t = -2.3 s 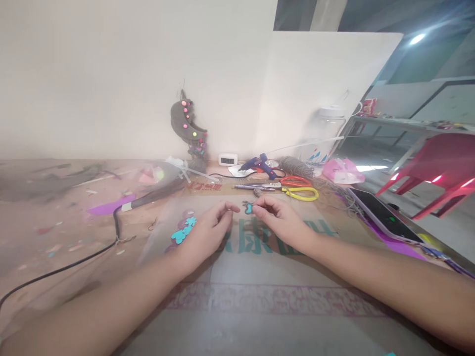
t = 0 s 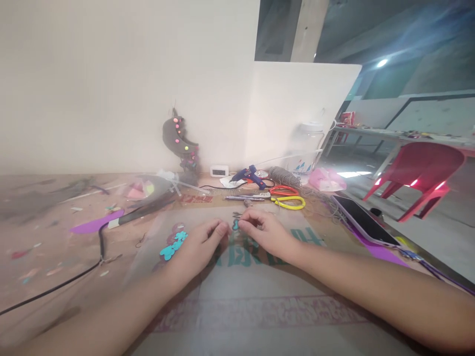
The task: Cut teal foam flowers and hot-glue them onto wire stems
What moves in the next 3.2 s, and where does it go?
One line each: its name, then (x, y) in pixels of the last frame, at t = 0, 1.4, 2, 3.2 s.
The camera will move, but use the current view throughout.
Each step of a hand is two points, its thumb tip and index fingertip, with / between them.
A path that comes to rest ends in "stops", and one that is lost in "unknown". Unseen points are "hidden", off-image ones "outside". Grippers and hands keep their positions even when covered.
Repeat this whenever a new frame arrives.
right hand: (239, 224)/(243, 232) (239, 224)/(234, 224) (235, 231)/(239, 238) (239, 221)/(238, 231)

